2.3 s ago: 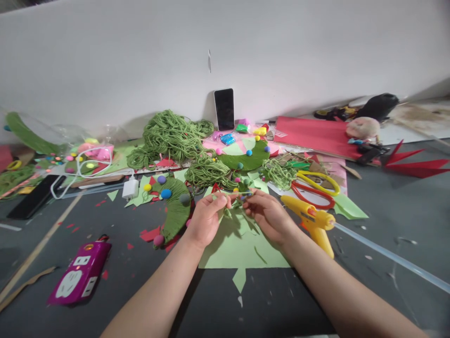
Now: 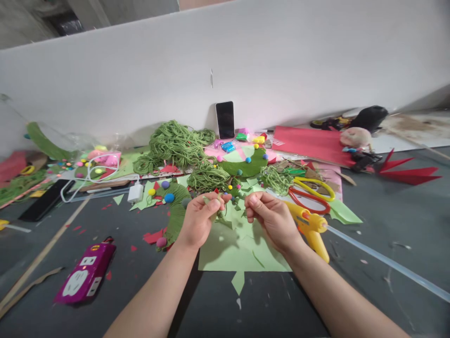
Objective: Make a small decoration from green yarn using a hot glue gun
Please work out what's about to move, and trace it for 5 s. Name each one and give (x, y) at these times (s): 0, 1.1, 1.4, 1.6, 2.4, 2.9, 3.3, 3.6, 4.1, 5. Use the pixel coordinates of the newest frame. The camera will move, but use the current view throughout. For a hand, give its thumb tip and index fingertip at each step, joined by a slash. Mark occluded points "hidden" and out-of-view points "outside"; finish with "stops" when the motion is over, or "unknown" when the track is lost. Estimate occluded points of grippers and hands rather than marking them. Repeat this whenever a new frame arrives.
green yarn strand: (232, 202) (231, 227) (232, 226) (233, 218) (238, 215) (235, 212) (233, 210) (234, 218) (236, 220) (241, 227)
light green paper star: (209, 199) (225, 215) (226, 213) (230, 203) (234, 195) (228, 200) (226, 200) (228, 203) (229, 208) (235, 221)
left hand: (221, 201)/(221, 209) (240, 223)/(236, 228) (235, 210)/(235, 223) (233, 207)/(238, 210) (237, 204)/(234, 209) (236, 205)/(235, 209) (235, 205)/(234, 211) (237, 210)/(237, 214) (240, 217)/(238, 216) (242, 235)/(243, 233)
right hand: (250, 197)/(250, 206) (235, 224)/(227, 217) (238, 217)/(229, 218) (240, 211)/(241, 212) (246, 200)/(248, 204) (236, 209)/(236, 210) (239, 212)/(234, 213) (238, 213)/(234, 213) (238, 216)/(236, 215) (242, 220)/(239, 224)

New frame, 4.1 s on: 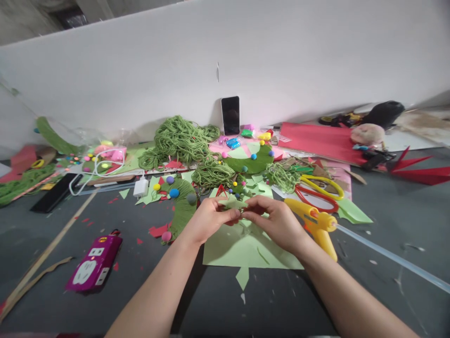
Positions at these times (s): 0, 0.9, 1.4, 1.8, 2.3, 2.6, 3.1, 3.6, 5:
green yarn strand: (241, 216) (246, 223) (247, 222) (249, 223) (248, 222) (248, 223) (246, 217) (245, 211) (238, 210)
light green paper star: (234, 204) (240, 217) (243, 216) (242, 210) (246, 216) (246, 218) (243, 211) (242, 206) (232, 197)
left hand: (246, 213)/(243, 212) (247, 231)/(248, 229) (247, 209)/(250, 223) (255, 218)/(249, 220) (257, 223)/(252, 226) (256, 227)/(253, 228) (253, 220)/(249, 221) (249, 212)/(247, 214) (241, 200)/(242, 202)
right hand: (243, 212)/(241, 211) (247, 216)/(245, 220) (250, 213)/(253, 222) (247, 212)/(251, 220) (251, 202)/(244, 205) (256, 203)/(242, 201) (254, 209)/(244, 208) (252, 209)/(249, 214) (246, 212)/(237, 204)

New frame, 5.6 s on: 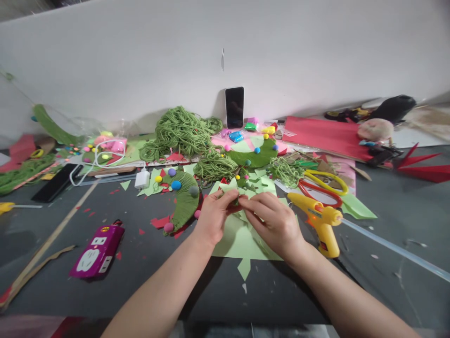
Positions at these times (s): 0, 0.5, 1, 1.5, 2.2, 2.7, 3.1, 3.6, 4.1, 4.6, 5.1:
green yarn strand: (238, 206) (245, 209) (245, 212) (246, 207) (243, 194) (244, 194) (244, 194) (245, 195) (247, 207) (251, 213) (251, 216)
light green paper star: (231, 189) (236, 192) (240, 201) (241, 198) (238, 190) (239, 191) (239, 191) (240, 191) (241, 195) (245, 203) (245, 205)
left hand: (242, 190)/(237, 197) (247, 195)/(244, 201) (251, 209)/(245, 215) (250, 201)/(247, 210) (247, 191)/(250, 193) (247, 192)/(249, 193) (247, 192)/(250, 193) (249, 193)/(253, 195) (247, 198)/(249, 206) (252, 210)/(252, 214) (252, 211)/(251, 214)
right hand: (247, 206)/(237, 204) (250, 203)/(249, 204) (251, 205)/(248, 210) (254, 201)/(250, 205) (247, 198)/(243, 191) (247, 197)/(244, 191) (247, 198)/(246, 194) (249, 198)/(249, 197) (251, 204)/(244, 199) (252, 206)/(250, 208) (251, 206)/(254, 208)

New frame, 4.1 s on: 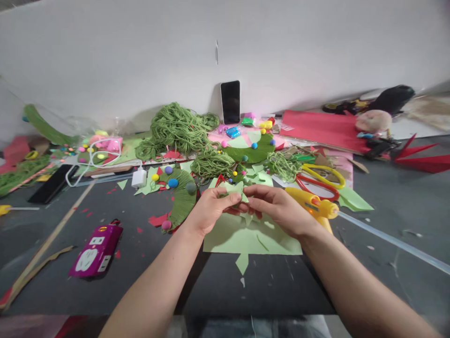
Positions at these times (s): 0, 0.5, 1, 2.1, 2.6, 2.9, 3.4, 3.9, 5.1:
green yarn strand: (243, 203) (248, 209) (248, 211) (202, 166) (245, 188) (250, 176) (243, 205) (251, 212) (243, 205)
light green paper star: (237, 192) (242, 199) (241, 201) hidden (203, 171) (224, 184) (235, 191) (241, 199) (238, 202)
left hand: (243, 194)/(245, 202) (248, 206)/(249, 210) (248, 207)/(248, 210) (69, 169)/(76, 181) (215, 169)/(218, 180) (236, 185)/(233, 188) (248, 192)/(249, 193) (252, 206)/(251, 211) (248, 210)/(244, 219)
right hand: (247, 200)/(241, 195) (248, 202)/(247, 204) (248, 201)/(250, 204) (253, 178)/(252, 183) (266, 176)/(254, 176) (277, 165)/(263, 151) (244, 193)/(238, 194) (251, 195)/(252, 212) (245, 207)/(252, 215)

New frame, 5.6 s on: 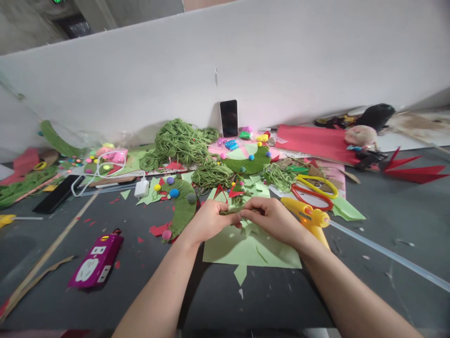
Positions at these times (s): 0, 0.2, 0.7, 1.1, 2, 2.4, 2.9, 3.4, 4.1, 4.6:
green yarn strand: (239, 212) (240, 215) (245, 218) (246, 218) (249, 222) (247, 220) (252, 208) (263, 224) (250, 220) (247, 225)
light green paper star: (235, 209) (235, 211) (240, 206) (245, 205) (244, 210) (245, 210) (252, 194) (302, 202) (247, 198) (242, 207)
left hand: (246, 217)/(242, 225) (245, 216)/(243, 225) (247, 213)/(243, 205) (232, 196)/(236, 205) (233, 196)/(241, 203) (249, 208)/(246, 218) (226, 189)/(242, 210) (229, 190)/(244, 205) (246, 211)/(241, 205) (254, 219)/(248, 211)
right hand: (242, 212)/(244, 221) (243, 212)/(247, 221) (245, 211)/(252, 220) (249, 204)/(259, 215) (249, 212)/(259, 221) (246, 214)/(254, 222) (253, 195)/(266, 207) (302, 209)/(291, 214) (251, 199)/(261, 210) (249, 211)/(257, 221)

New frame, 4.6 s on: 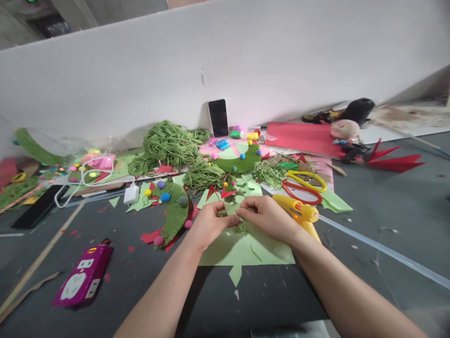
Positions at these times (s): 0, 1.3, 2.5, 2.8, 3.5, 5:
green yarn strand: (239, 225) (235, 217) (220, 208) (219, 208) (235, 221) (239, 217)
light green paper star: (233, 207) (230, 208) (212, 197) (209, 196) (217, 202) (229, 207)
left hand: (246, 218)/(240, 211) (240, 212)/(238, 218) (220, 193)/(223, 195) (217, 194)/(217, 195) (230, 202)/(230, 211) (241, 210)/(238, 215)
right hand: (240, 211)/(249, 221) (241, 205)/(240, 211) (229, 216)/(220, 201) (230, 214)/(219, 206) (232, 210)/(231, 212) (241, 201)/(237, 207)

